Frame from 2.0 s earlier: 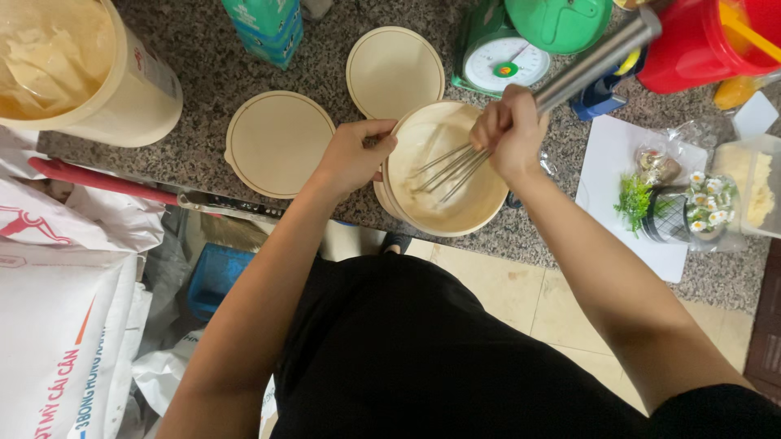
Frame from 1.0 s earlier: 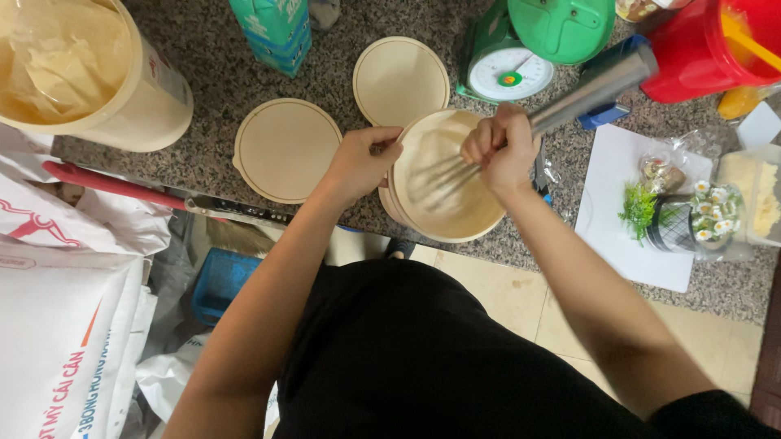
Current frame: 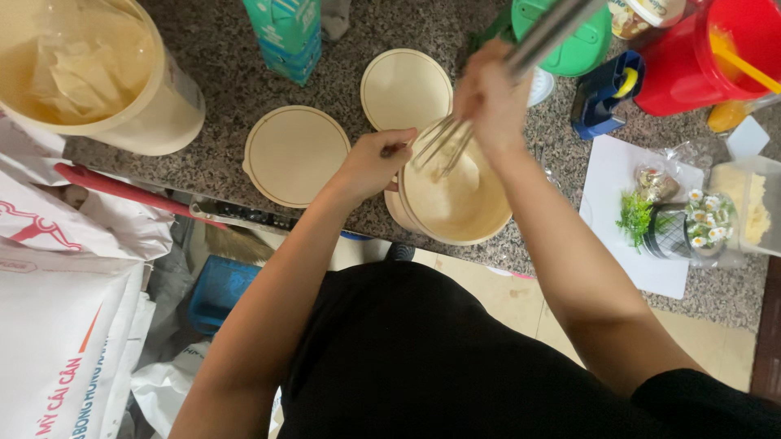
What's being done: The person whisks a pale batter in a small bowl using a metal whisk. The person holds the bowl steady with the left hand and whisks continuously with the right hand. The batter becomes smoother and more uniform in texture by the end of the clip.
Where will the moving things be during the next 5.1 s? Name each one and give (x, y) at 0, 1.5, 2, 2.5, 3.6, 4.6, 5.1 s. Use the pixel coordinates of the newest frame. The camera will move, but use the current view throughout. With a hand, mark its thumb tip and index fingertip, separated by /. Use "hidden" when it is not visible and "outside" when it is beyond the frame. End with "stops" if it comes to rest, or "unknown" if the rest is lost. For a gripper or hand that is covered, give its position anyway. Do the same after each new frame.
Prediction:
metal whisk: (503, 73) (530, 87) (486, 56) (533, 105) (543, 101) (550, 108) (568, 151)
small cream plastic bowl of batter: (453, 183) (453, 151) (450, 154) (438, 169) (435, 163) (438, 164) (450, 170)
left hand: (411, 151)/(417, 133) (401, 137)/(391, 114) (412, 167)/(418, 116) (411, 214)/(387, 197) (420, 220)/(390, 194) (422, 212)/(406, 208) (423, 210)/(397, 125)
right hand: (482, 63)/(479, 75) (526, 46)/(530, 80) (484, 12)/(484, 36) (530, 82)/(526, 98) (541, 76)/(532, 95) (544, 81)/(539, 101) (571, 123)/(555, 142)

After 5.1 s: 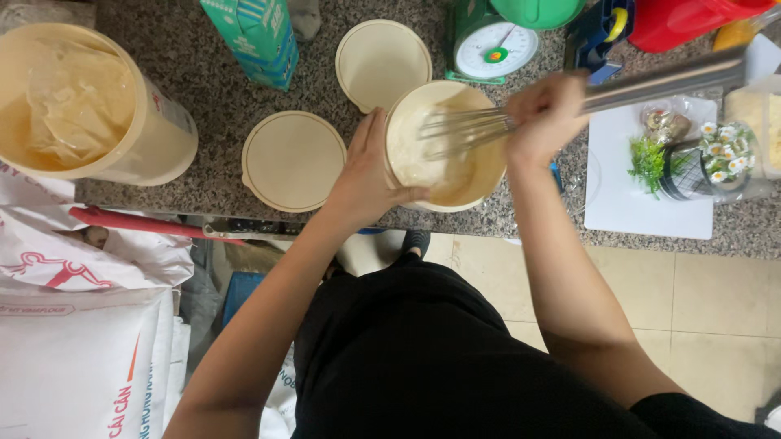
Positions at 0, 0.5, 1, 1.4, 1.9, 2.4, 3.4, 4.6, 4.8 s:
metal whisk: (564, 104) (510, 87) (510, 82) (507, 69) (503, 78) (500, 91) (518, 78) (500, 85) (518, 76)
left hand: (426, 192)/(385, 110) (423, 207)/(378, 95) (423, 211)/(374, 99) (423, 210)/(376, 98) (421, 212)/(385, 106) stops
right hand: (562, 74)/(549, 97) (489, 66)/(493, 92) (492, 58)/(492, 84) (491, 62)/(495, 82) (487, 63)/(488, 87) (489, 69)/(487, 94) (496, 59)/(497, 82) (484, 65)/(484, 86) (492, 60)/(499, 85)

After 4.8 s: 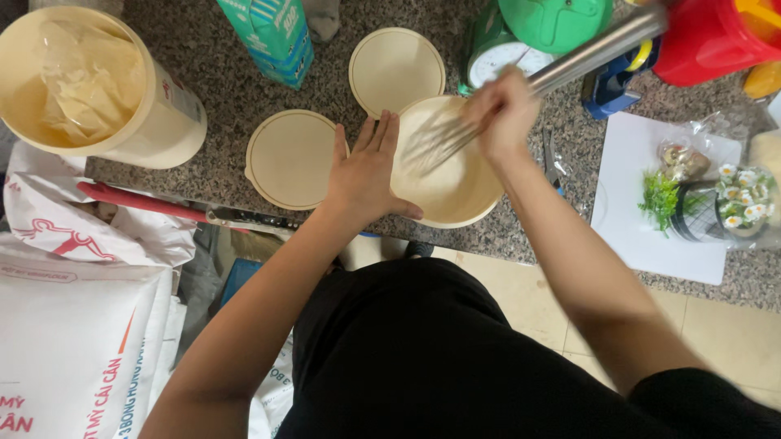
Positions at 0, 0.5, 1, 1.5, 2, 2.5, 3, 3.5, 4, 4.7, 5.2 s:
metal whisk: (522, 93) (535, 82) (521, 84) (512, 96) (528, 97) (535, 84) (518, 93) (514, 102) (529, 116) (540, 89) (544, 83)
right hand: (498, 75)/(503, 100) (509, 73)/(504, 98) (500, 72)/(508, 93) (495, 81)/(500, 100) (500, 88)/(509, 107) (504, 75)/(497, 99) (495, 83)/(499, 108) (494, 89)/(493, 95) (553, 64)/(546, 103) (549, 55)/(542, 92) (541, 60)/(536, 98)

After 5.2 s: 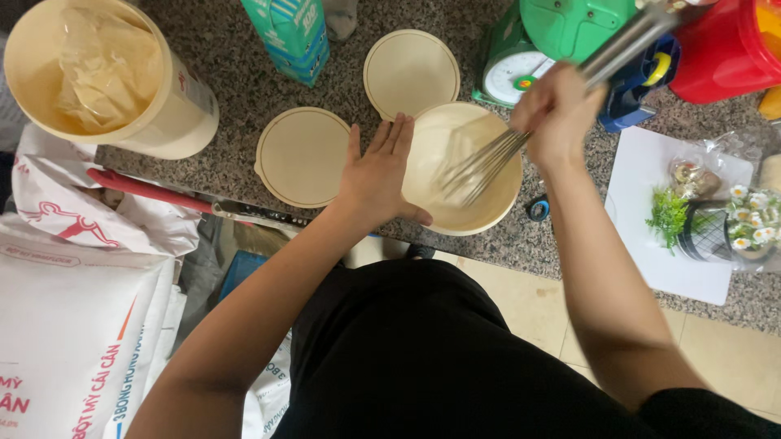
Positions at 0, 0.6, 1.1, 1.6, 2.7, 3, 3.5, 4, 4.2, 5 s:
metal whisk: (564, 93) (568, 99) (565, 103) (565, 103) (596, 222) (581, 198) (572, 206) (599, 206) (589, 202) (563, 194)
small cream plastic bowl of batter: (459, 168) (457, 169) (462, 169) (464, 171) (468, 215) (466, 218) (470, 207) (471, 201) (474, 204) (471, 208)
left hand: (426, 229)/(403, 118) (426, 230)/(404, 119) (426, 231)/(404, 119) (429, 230)/(407, 121) (424, 262)/(439, 141) (421, 271)/(442, 143) (420, 267)/(450, 135) (424, 258)/(452, 135) stops
right hand: (562, 69)/(555, 107) (568, 71)/(565, 112) (563, 78)/(562, 108) (567, 76)/(556, 89) (592, 196)/(577, 210) (572, 174)/(562, 196) (578, 181)/(562, 199) (597, 188)/(573, 207) (582, 179)/(566, 205) (567, 166)/(555, 187)

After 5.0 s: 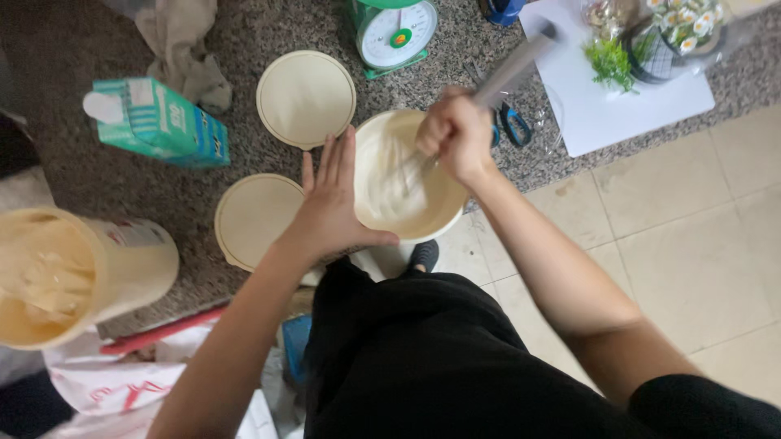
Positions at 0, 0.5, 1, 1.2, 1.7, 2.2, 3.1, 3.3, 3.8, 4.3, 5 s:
metal whisk: (470, 112) (487, 101) (476, 100) (459, 118) (488, 109) (506, 99) (482, 94) (491, 91) (477, 90) (454, 104) (460, 88)
right hand: (456, 87)/(460, 111) (474, 79)/(471, 107) (462, 81)/(464, 105) (449, 91)/(450, 122) (469, 87)/(473, 120) (487, 82)/(487, 109) (457, 79)/(469, 111) (474, 72)/(471, 99) (464, 67)/(468, 95) (445, 74)/(450, 101) (443, 75)/(445, 95)

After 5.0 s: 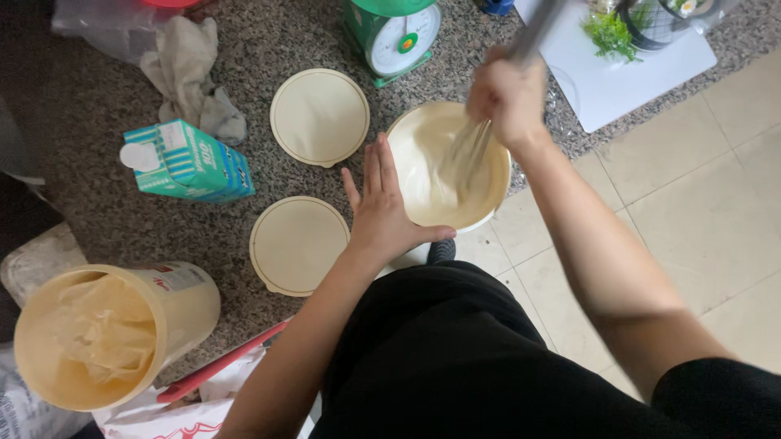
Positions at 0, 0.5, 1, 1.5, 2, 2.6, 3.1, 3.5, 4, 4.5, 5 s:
metal whisk: (506, 83) (489, 91) (546, 94) (433, 92) (512, 47) (481, 95) (463, 51) (520, 71) (439, 85) (503, 44) (540, 85)
small cream plastic bowl of batter: (445, 168) (444, 168) (447, 164) (436, 174) (429, 153) (429, 158) (430, 160) (430, 153) (428, 154) (421, 148) (423, 146)
left hand: (454, 237)/(377, 138) (452, 238)/(373, 139) (391, 157)/(360, 129) (390, 166)/(397, 131) (422, 208)/(388, 187) (390, 115)/(399, 110) (393, 187)/(372, 143) (389, 189)/(372, 187) (380, 114)/(387, 104) (391, 191)/(378, 181) (432, 213)/(364, 110)
right hand: (489, 73)/(492, 92) (469, 83)/(475, 104) (529, 80)/(545, 101) (407, 89)/(425, 103) (508, 17)/(501, 45) (457, 82)/(469, 95) (448, 22)/(455, 46) (502, 48)/(510, 74) (410, 77)/(423, 91) (488, 16)/(491, 43) (540, 53)/(522, 82)

